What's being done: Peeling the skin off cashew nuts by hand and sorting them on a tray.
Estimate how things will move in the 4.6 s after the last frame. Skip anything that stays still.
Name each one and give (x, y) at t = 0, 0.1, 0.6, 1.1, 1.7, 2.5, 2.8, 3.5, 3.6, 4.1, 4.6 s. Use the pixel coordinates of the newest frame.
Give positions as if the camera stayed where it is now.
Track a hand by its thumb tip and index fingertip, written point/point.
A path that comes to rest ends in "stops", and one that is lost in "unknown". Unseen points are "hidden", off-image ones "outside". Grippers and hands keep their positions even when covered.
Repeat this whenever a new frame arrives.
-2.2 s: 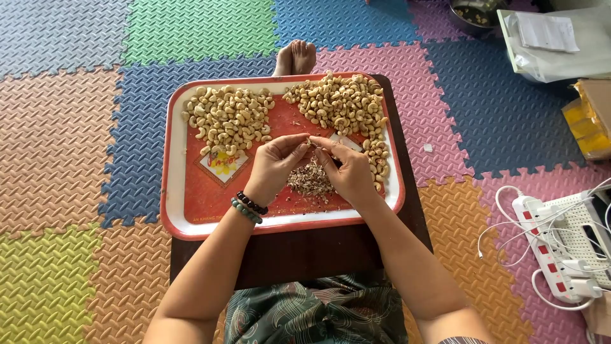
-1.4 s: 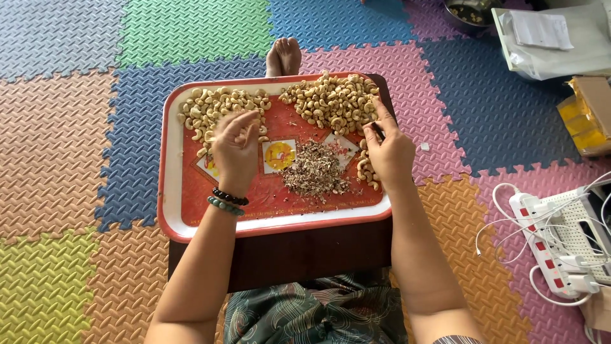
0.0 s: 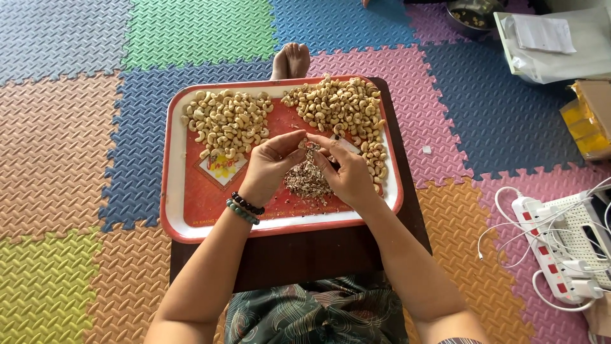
left hand: (304, 152)/(300, 130) (304, 152)/(301, 133) (292, 139)/(300, 134) (294, 140)/(301, 140) (293, 140)/(301, 139) (300, 148)/(304, 135) (302, 150)/(306, 138) (304, 152)/(308, 139) (305, 152)/(307, 138) (303, 150)/(303, 135) (307, 151)/(302, 144)
right hand: (313, 155)/(308, 137) (312, 157)/(308, 139) (314, 157)/(307, 145) (308, 159)/(304, 151) (308, 155)/(301, 149) (312, 155)/(306, 142) (311, 154)/(306, 145) (314, 153)/(308, 146) (313, 155)/(306, 146) (312, 155)/(306, 141) (313, 152)/(309, 138)

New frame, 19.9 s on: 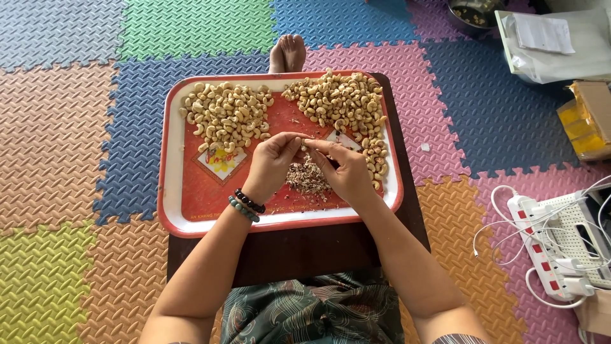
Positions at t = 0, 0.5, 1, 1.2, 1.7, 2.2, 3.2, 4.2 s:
left hand: (296, 139)/(305, 136) (296, 138)/(304, 137) (297, 139)/(303, 139) (298, 141)/(304, 141) (295, 133)/(301, 131) (304, 144)/(306, 129) (305, 147)/(306, 134) (307, 149)/(306, 138)

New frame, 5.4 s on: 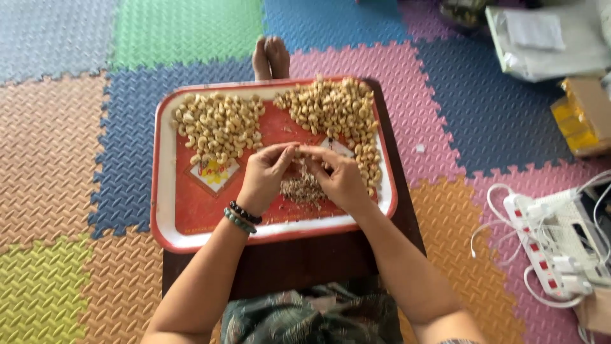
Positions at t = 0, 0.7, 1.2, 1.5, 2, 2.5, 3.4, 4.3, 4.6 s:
small dark peeling knife: (325, 166) (327, 167) (326, 166) (325, 166) (325, 165) (326, 167) (328, 164) (325, 166) (372, 187)
right hand: (305, 159)/(297, 149) (308, 161)/(301, 150) (305, 160)/(299, 151) (306, 156)/(300, 149) (305, 157)/(299, 143) (305, 156)/(298, 148) (309, 156)/(308, 139) stops

